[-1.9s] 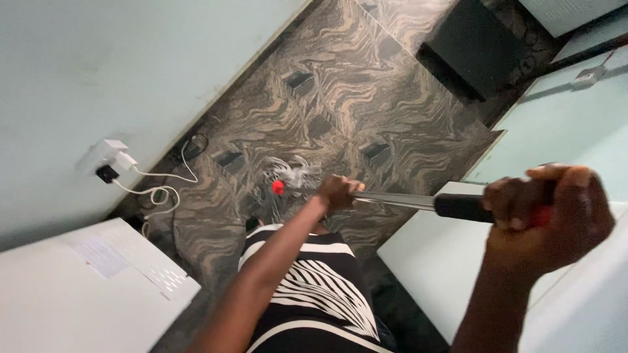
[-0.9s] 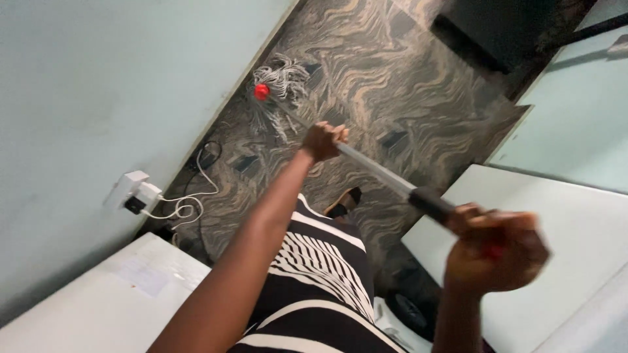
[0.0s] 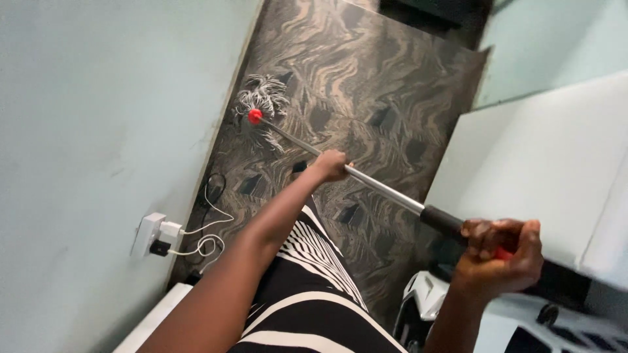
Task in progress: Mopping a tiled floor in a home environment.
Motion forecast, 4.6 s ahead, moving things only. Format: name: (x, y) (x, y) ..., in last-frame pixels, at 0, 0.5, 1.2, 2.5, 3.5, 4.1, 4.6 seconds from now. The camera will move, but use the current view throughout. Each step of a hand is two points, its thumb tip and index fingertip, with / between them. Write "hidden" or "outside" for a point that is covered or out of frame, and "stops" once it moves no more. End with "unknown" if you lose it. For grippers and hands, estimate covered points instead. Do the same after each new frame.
string mop with metal handle: (357, 175) (392, 222) (401, 225) (335, 194) (419, 327) (406, 315) (363, 276)
left hand: (352, 168)/(341, 170) (391, 214)/(378, 216) (395, 225)/(385, 219) (318, 191)/(319, 190) (405, 299)/(404, 292) (394, 300)/(392, 296) (349, 252)/(346, 249)
right hand: (547, 233)/(497, 235) outside/(526, 351) outside/(562, 324) (515, 255)/(481, 254) outside outside outside

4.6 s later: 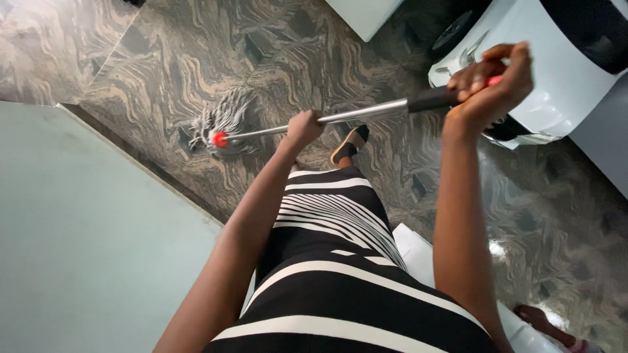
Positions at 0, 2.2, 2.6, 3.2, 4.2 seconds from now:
string mop with metal handle: (332, 119) (406, 85) (375, 92) (394, 82) (414, 112)
left hand: (323, 120)/(322, 121) (399, 89)/(395, 88) (368, 98)/(364, 98) (383, 90)/(375, 93) (405, 113)/(402, 109)

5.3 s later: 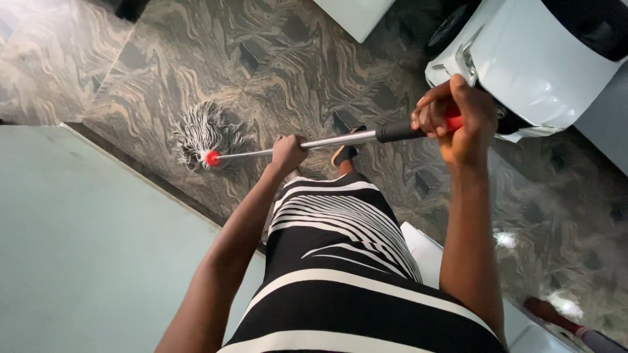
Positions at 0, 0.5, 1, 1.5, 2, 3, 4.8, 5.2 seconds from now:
string mop with metal handle: (316, 144) (341, 115) (366, 85) (362, 86) (360, 72) (299, 103) (370, 33) (310, 46)
left hand: (304, 147)/(307, 146) (329, 116)/(332, 112) (358, 87)/(358, 85) (365, 84)/(362, 82) (358, 77)/(352, 76) (294, 113)/(291, 112) (362, 39)/(357, 40) (304, 69)/(303, 66)
right hand: (465, 80)/(432, 108) (542, 81)/(482, 111) (491, 127)/(454, 145) (461, 103)/(433, 118) (605, 15)/(544, 28) outside unknown

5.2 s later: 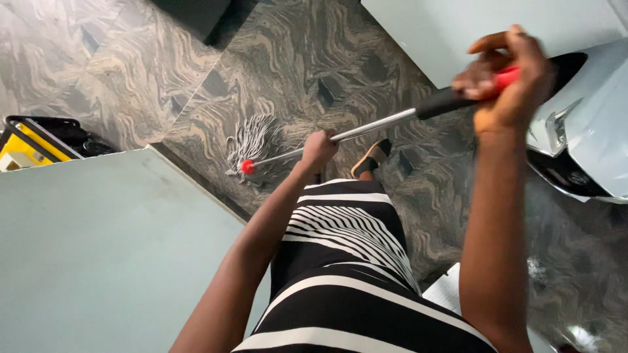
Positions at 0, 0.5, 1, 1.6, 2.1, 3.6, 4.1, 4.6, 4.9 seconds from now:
string mop with metal handle: (343, 135) (360, 134) (399, 88) (404, 82) (365, 96) (443, 108) (404, 96) (356, 128) (330, 148)
left hand: (337, 141)/(336, 138) (346, 139)/(344, 140) (385, 90)/(389, 84) (390, 89)/(388, 85) (357, 101)/(353, 100) (426, 106)/(426, 99) (389, 99)/(382, 100) (340, 133)/(337, 132) (315, 151)/(314, 151)
right hand: (520, 41)/(482, 60) (587, 31)/(526, 63) (574, 79)/(498, 102) outside/(595, 66) outside/(535, 36) outside/(587, 145) outside/(605, 91) (573, 49)/(517, 70) (491, 68)/(453, 84)

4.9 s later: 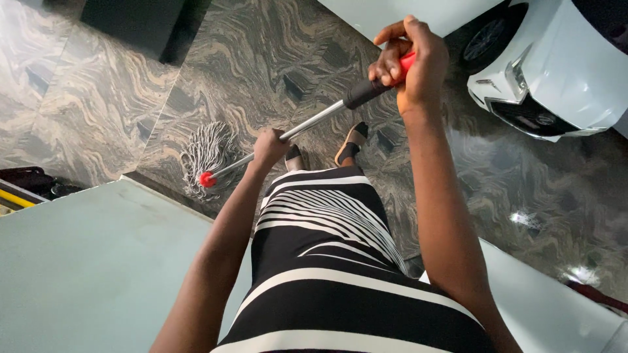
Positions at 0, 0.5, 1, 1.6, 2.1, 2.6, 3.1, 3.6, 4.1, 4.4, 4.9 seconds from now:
string mop with metal handle: (291, 132) (311, 125) (345, 96) (376, 84) (348, 94) (307, 125) (308, 122) (346, 88) (354, 81) (349, 87) (309, 120)
left hand: (287, 139)/(287, 139) (305, 128)/(309, 131) (348, 90)/(348, 84) (372, 85)/(374, 82) (345, 99)/(343, 95) (305, 132)/(303, 130) (304, 126)/(305, 128) (339, 90)/(342, 83) (356, 84)/(352, 82) (345, 92)/(344, 87) (306, 126)/(307, 124)
right hand: (419, 18)/(386, 42) (475, 5)/(424, 50) (478, 78)/(422, 98) outside/(538, 56) (605, 25)/(531, 47) (461, 15)/(426, 33) (469, 9)/(433, 43) (540, 35)/(467, 83) (556, 26)/(477, 65) (597, 26)/(525, 54) (469, 12)/(434, 37)

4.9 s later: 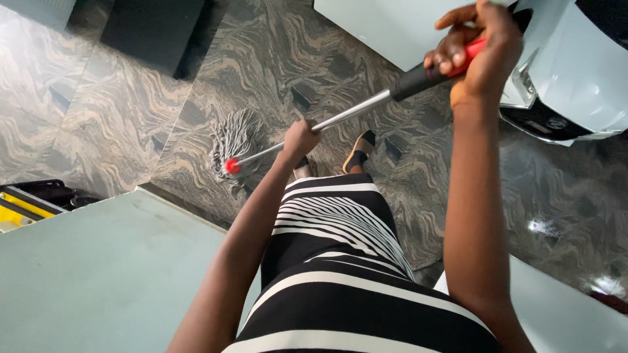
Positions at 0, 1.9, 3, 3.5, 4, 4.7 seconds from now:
string mop with metal handle: (324, 125) (316, 91) (336, 89) (391, 59) (324, 70) (201, 143)
left hand: (319, 131)/(319, 129) (317, 96)/(316, 94) (348, 85)/(341, 93) (384, 63)/(385, 61) (321, 76)/(322, 77) (214, 140)/(213, 139)
right hand: (488, 6)/(452, 34) outside (542, 40)/(510, 37) unknown

